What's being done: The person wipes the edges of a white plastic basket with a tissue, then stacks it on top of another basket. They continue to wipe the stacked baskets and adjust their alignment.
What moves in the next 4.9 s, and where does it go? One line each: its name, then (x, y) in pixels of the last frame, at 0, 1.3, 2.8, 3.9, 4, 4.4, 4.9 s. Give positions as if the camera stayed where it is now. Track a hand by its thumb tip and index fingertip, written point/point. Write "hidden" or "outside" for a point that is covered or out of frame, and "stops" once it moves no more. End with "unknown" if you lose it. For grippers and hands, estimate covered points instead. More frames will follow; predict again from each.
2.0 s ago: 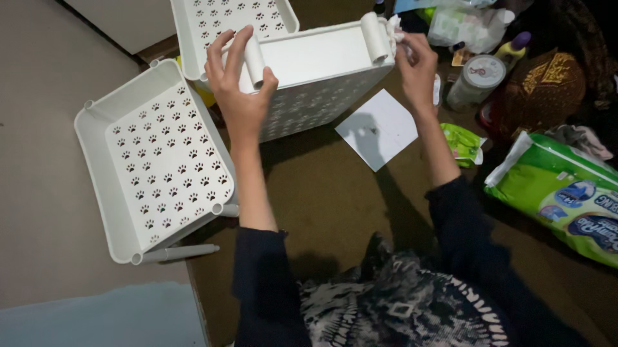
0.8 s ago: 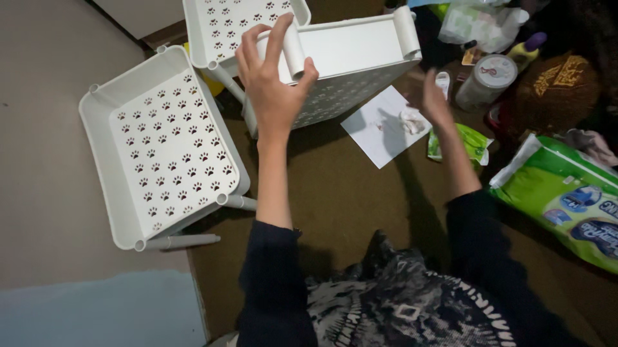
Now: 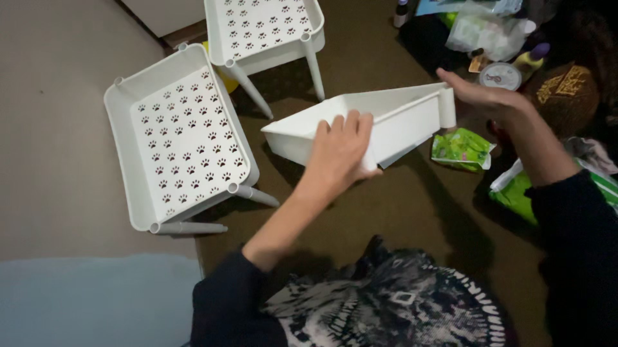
white paw-print basket without legs: (362, 125) (371, 157) (362, 206) (368, 195) stops
crumpled white tissue: (415, 120) (415, 120) (415, 120) (417, 99) (416, 96) (419, 89) (424, 80)
white sheet of paper: (388, 123) (388, 123) (388, 123) (393, 112) (394, 111) (402, 111) (406, 97)
left hand: (373, 174)/(363, 125) (304, 198)/(303, 184) (298, 202)/(294, 177) (370, 131)/(366, 128) (373, 130)/(369, 123) (384, 125)/(383, 114) (384, 113)/(381, 95)
right hand: (444, 68)/(433, 97) (441, 136)/(444, 92) (439, 133)/(447, 135) (418, 113)/(422, 100) (418, 109)/(420, 98) (422, 104)/(423, 95) (432, 95)/(429, 84)

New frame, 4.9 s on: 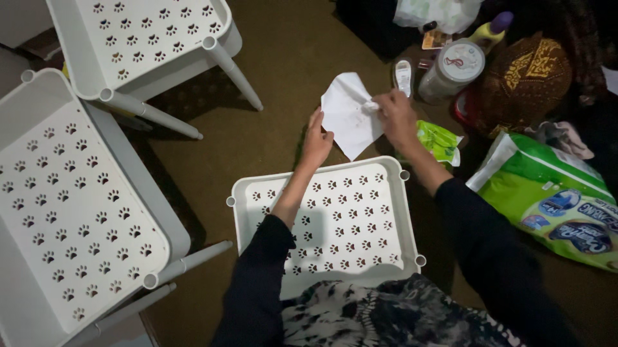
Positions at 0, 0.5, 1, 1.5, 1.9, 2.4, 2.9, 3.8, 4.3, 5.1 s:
crumpled white tissue: (370, 106) (360, 118) (351, 122) (351, 122) (351, 122) (343, 113) hidden hidden hidden hidden
white sheet of paper: (351, 116) (349, 120) (347, 116) (342, 117) (337, 115) (333, 110) (336, 101) (339, 112) (351, 118) (433, 128)
small green wipes packet: (437, 143) (437, 143) (437, 143) (437, 143) (437, 143) (437, 143) (437, 143) (437, 143) (437, 143) (407, 140)
left hand: (328, 132)/(322, 111) (334, 138)/(327, 114) (327, 132)/(317, 115) (323, 132)/(311, 116) (324, 130)/(311, 114) (315, 122)/(313, 113) (329, 127)/(317, 107) (352, 150)/(343, 125) (345, 135)/(343, 127) (400, 148)/(405, 138)
right hand: (380, 111)/(375, 100) (366, 128)/(362, 111) (395, 127)/(393, 119) (384, 139)/(385, 134) (362, 132)/(360, 127) (359, 152)/(349, 135) (359, 128)/(355, 115) (354, 120)/(326, 98) (362, 124)/(353, 112) (436, 126)/(442, 115)

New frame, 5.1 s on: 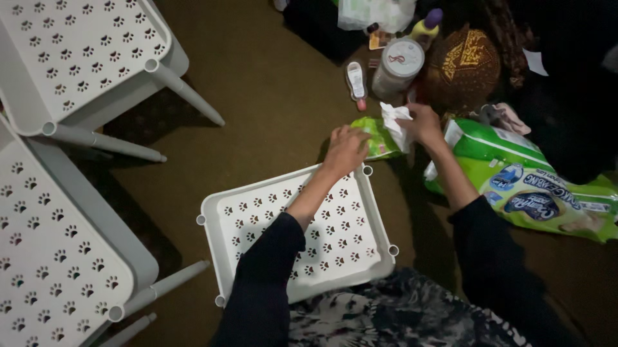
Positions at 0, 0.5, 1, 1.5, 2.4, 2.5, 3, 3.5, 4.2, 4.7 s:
white sheet of paper: (396, 123) (351, 113) (348, 114) (364, 101) (350, 121) (350, 123) (347, 127) (346, 129) (355, 118) hidden
small green wipes packet: (377, 138) (361, 137) (362, 140) (348, 126) (342, 123) (343, 125) (342, 130) (339, 127) (350, 126) (367, 122)
left hand: (366, 148)/(369, 137) (362, 135)/(344, 125) (352, 131)/(342, 122) (342, 124)/(336, 125) (342, 130)/(335, 129) (340, 130)/(336, 129) (335, 125)/(334, 123) (336, 127)/(334, 124) (349, 127)/(346, 124) (371, 139)/(369, 134)
right hand: (398, 122)/(403, 110) (354, 112)/(354, 103) (348, 112)/(348, 105) (368, 106)/(377, 96) (353, 126)/(366, 119) (355, 128)/(361, 116) (358, 133)/(351, 120) (355, 130)/(351, 125) (358, 125)/(367, 103) (376, 111)/(378, 104)

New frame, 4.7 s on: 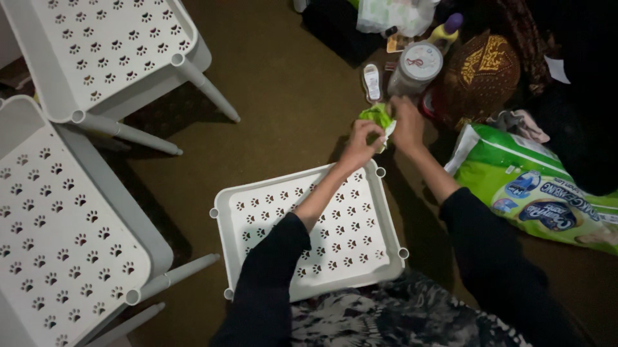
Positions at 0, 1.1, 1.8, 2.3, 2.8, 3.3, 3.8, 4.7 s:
white paw-print basket without legs: (307, 229) (308, 245) (302, 250) (290, 219) (272, 210) (257, 222) stops
white paw-print basket with legs: (111, 39) (111, 39) (111, 39) (111, 39) (111, 39) (117, 55) (127, 54) (148, 39)
small green wipes packet: (378, 123) (388, 160) stops
left hand: (381, 141)/(379, 135) (320, 189)/(312, 167) (235, 201)/(226, 184) (225, 224)/(202, 203) (221, 221)/(195, 201) (221, 222)/(196, 203) (225, 213)/(195, 201) (170, 154)/(162, 150)
right hand: (388, 113)/(392, 106) (361, 164)/(365, 158) (353, 162)/(343, 159) (343, 124)/(337, 123) (301, 107)/(299, 96) (177, 51)/(177, 63) (191, 75)/(191, 72) (201, 77)/(207, 74)

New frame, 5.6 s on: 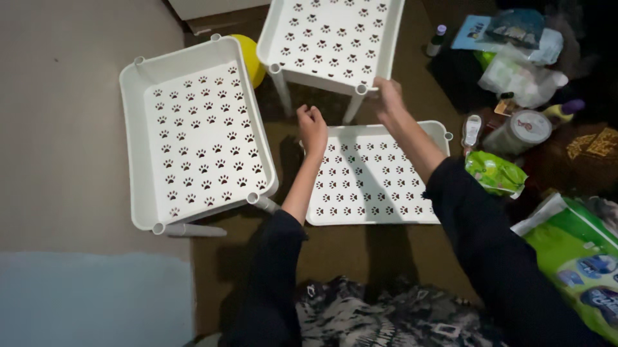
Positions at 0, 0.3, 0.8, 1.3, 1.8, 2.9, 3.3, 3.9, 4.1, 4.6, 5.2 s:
white paw-print basket with legs: (333, 34) (372, 13) (444, 10) (418, 41) (393, 51) (399, 52) (425, 49) (403, 94) (398, 98) (392, 99) (389, 98)
left hand: (313, 105)/(306, 103) (297, 98)/(291, 98) (294, 69)/(296, 64) (302, 46)/(301, 43) (339, 73)/(329, 74) (372, 86)/(341, 96) (258, 73)/(253, 76) (258, 56)/(291, 75) (283, 76)/(293, 84) (280, 79)/(295, 88) (281, 78)/(294, 89)
right hand: (371, 80)/(367, 75) (416, 63)/(407, 54) (534, 27)/(518, 9) (537, 30)/(516, 12) (552, 13)/(521, 2) (490, 98)/(476, 88) (547, 91)/(532, 72) (534, 109)/(520, 93) (529, 105)/(508, 96) (524, 90)/(503, 91) (523, 84)/(500, 85)

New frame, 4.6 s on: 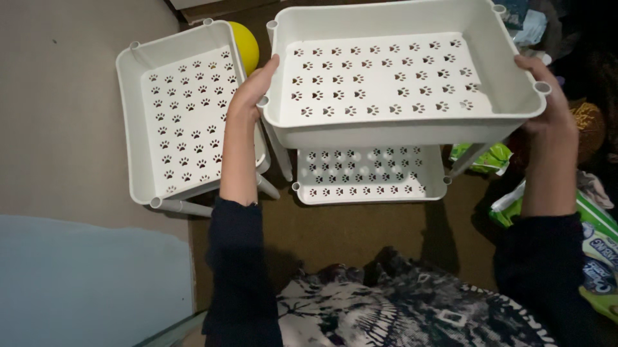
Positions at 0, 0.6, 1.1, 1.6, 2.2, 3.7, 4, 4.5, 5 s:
white paw-print basket with legs: (388, 75) (386, 74) (386, 76) (389, 85) (391, 102) (396, 118) (392, 120) (392, 123) (389, 115)
left hand: (276, 56)/(291, 67) (277, 56)/(291, 69) (280, 62)/(291, 75) (281, 71)/(294, 82) (286, 90)/(296, 96) (303, 195)/(284, 180) (297, 186)/(284, 169) (295, 190)/(285, 175) (298, 185)/(284, 173)
right hand: (520, 63)/(500, 66) (520, 55)/(497, 60) (515, 62)/(495, 63) (517, 68)/(492, 71) (518, 89)/(494, 92) (317, 197)/(319, 180) (303, 192)/(302, 181) (302, 190)/(300, 177) (319, 197)/(318, 183)

